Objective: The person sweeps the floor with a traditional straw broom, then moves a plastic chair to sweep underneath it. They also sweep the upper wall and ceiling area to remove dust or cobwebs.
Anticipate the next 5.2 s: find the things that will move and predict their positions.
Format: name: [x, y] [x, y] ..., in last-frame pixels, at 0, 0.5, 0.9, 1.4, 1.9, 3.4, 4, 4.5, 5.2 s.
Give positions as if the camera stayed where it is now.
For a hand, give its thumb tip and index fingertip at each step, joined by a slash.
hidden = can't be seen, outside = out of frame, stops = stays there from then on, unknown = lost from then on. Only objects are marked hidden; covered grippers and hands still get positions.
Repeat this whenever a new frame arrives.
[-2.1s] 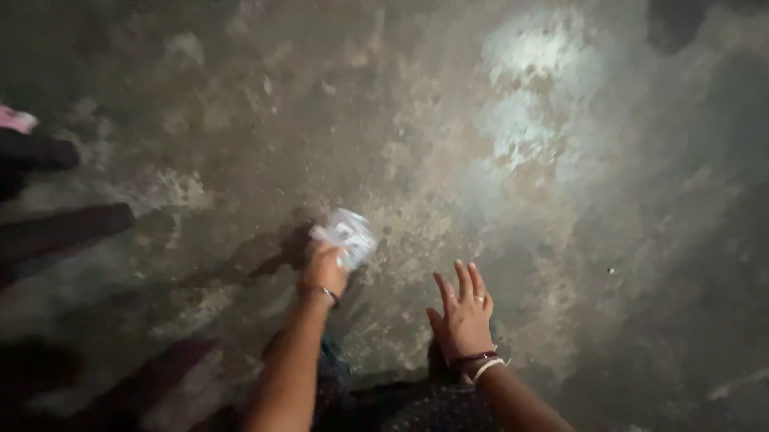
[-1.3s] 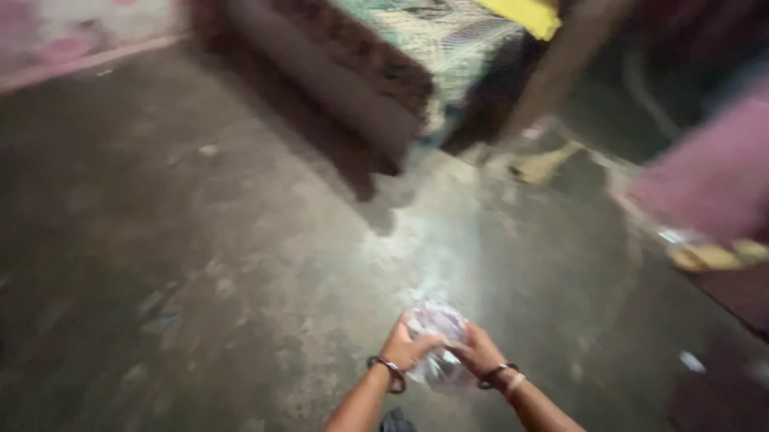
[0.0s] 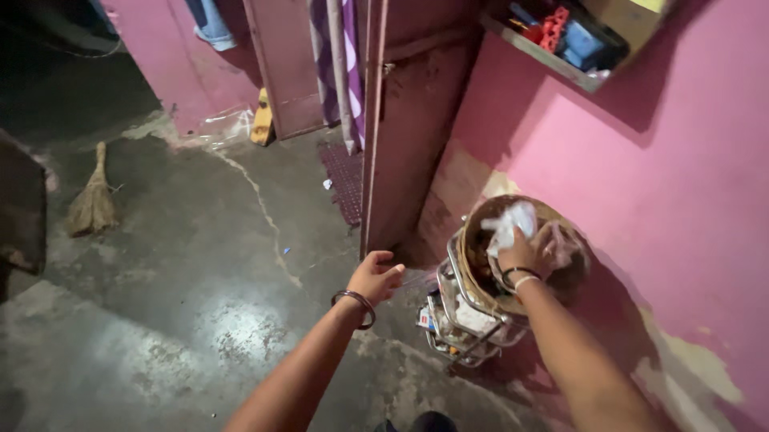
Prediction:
left hand: [403, 267]/[392, 256] [302, 258]/[293, 254] [184, 220]/[174, 215] [121, 55]/[110, 51] outside outside outside outside outside
right hand: [507, 251]/[516, 231] [435, 230]/[442, 216] [317, 190]/[320, 173] [219, 67]/[218, 44] outside outside outside outside outside

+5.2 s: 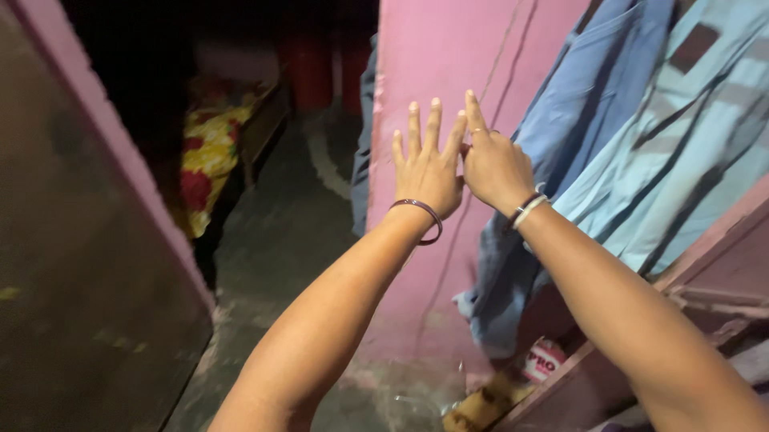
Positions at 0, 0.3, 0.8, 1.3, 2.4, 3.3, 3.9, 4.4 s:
left hand: [461, 177]/[462, 113] [388, 260]/[384, 186] outside outside outside outside outside outside
right hand: [463, 147]/[474, 90] [397, 200]/[383, 140] outside outside outside outside outside outside

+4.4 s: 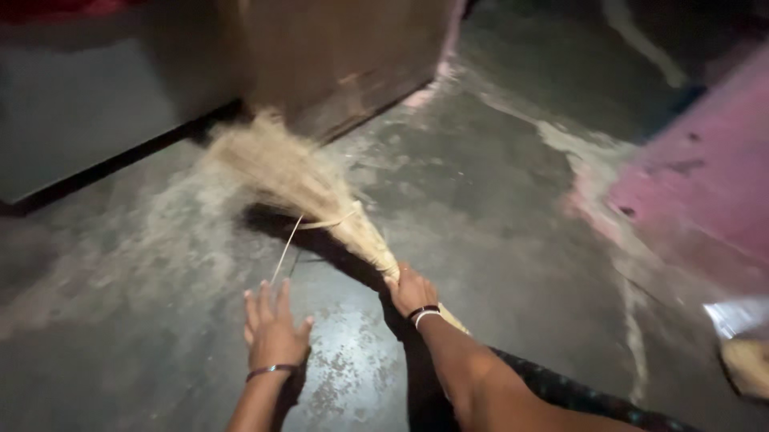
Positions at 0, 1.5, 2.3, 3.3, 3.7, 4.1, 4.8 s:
straw hand broom: [336, 216] [607, 129] [479, 124] [359, 172] [468, 167] [292, 241] [540, 248]
left hand: [310, 320]/[284, 280] [415, 273]/[407, 225] [402, 242]/[409, 217] [393, 247]/[390, 219] [354, 250]/[358, 222] [352, 258]/[353, 224] [339, 281]/[333, 241]
right hand: [389, 275]/[402, 264] [568, 190]/[592, 171] [510, 203]/[507, 185] [438, 229]/[416, 202] [498, 231]/[500, 214] [406, 308]/[394, 286] [519, 322]/[532, 306]

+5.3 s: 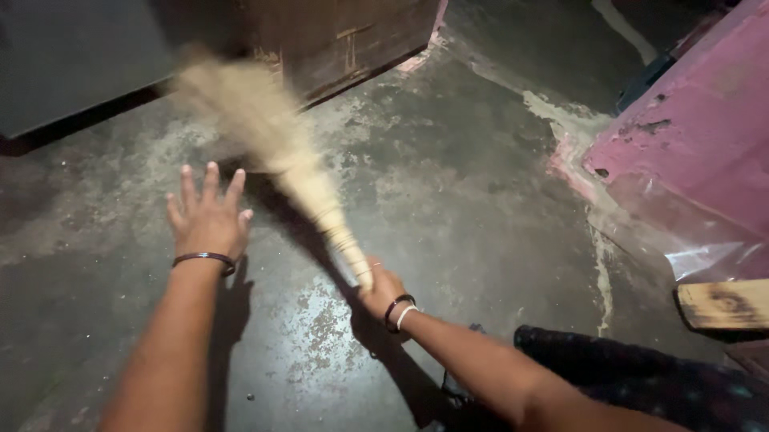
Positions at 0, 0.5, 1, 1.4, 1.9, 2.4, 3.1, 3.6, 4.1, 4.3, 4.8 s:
straw hand broom: [298, 174] [357, 240] [75, 171] [99, 211] [8, 189] [8, 189] [8, 189] [8, 189] [98, 203] [95, 187] [291, 60]
brown wooden door: [336, 38] [336, 38] [336, 38] [336, 38] [336, 38] outside outside outside stops
left hand: [248, 216]/[239, 173] [184, 213]/[167, 171] [176, 204]/[139, 158] [189, 216]/[147, 208] [182, 166]/[153, 121] [168, 161]/[131, 116] [169, 152]/[136, 106] [168, 213]/[147, 182] [159, 287]/[133, 274] [175, 254]/[165, 255] [189, 144]/[167, 128]
right hand: [364, 290]/[367, 262] [333, 338]/[358, 311] [221, 316]/[225, 289] [180, 250]/[185, 250] [233, 108]/[230, 100] [225, 34]/[219, 16] [268, 61]/[264, 41] [311, 132]/[319, 123] [213, 267]/[217, 264] [150, 295]/[162, 278] [270, 118]/[302, 118]

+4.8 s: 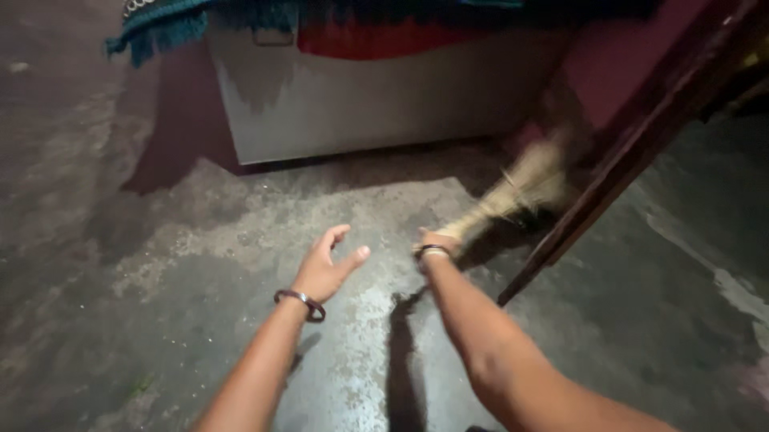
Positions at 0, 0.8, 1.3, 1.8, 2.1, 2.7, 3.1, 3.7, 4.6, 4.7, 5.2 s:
straw hand broom: [505, 202] [401, 176] [396, 180] [437, 149] [415, 147] [284, 206] [117, 254] outside outside outside [405, 248]
brown wooden door: [643, 138] [627, 51] [636, 37] [467, 263] stops
left hand: [364, 256]/[345, 231] [517, 178]/[469, 137] [550, 208]/[517, 159] [415, 251]/[412, 217] [264, 403]/[245, 353] [278, 391]/[266, 334] [81, 366]/[83, 366] [14, 354]/[9, 350] [44, 335]/outside [28, 331]/[12, 314] [147, 364]/[115, 333]
right hand: [428, 229]/[459, 234] [359, 243]/[365, 245] [371, 257]/[381, 259] [378, 221]/[394, 214] [409, 211]/[419, 206] [326, 280]/[328, 252] [293, 333]/[289, 290] outside outside outside [407, 298]/[424, 287]

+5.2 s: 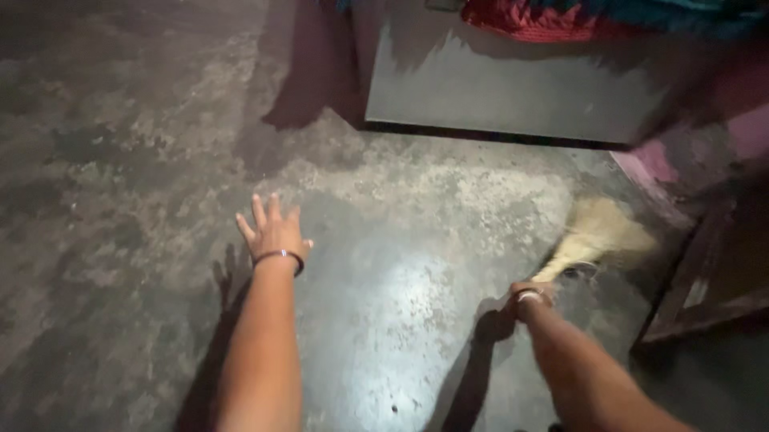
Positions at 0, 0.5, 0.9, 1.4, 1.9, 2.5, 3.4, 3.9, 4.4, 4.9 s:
straw hand broom: [574, 252] [291, 177] [168, 176] [202, 172] [267, 93] [201, 28] outside outside hidden hidden
left hand: [309, 245]/[296, 210] [299, 247]/[290, 215] [202, 215]/[201, 198] [223, 215]/[219, 209] [285, 201]/[250, 147] [151, 141]/[118, 19] unknown
right hand: [505, 296]/[523, 295] [338, 264]/[341, 249] [323, 321]/[321, 292] [319, 275]/[330, 259] [336, 247]/[347, 232] [330, 226]/[330, 194] outside outside unknown

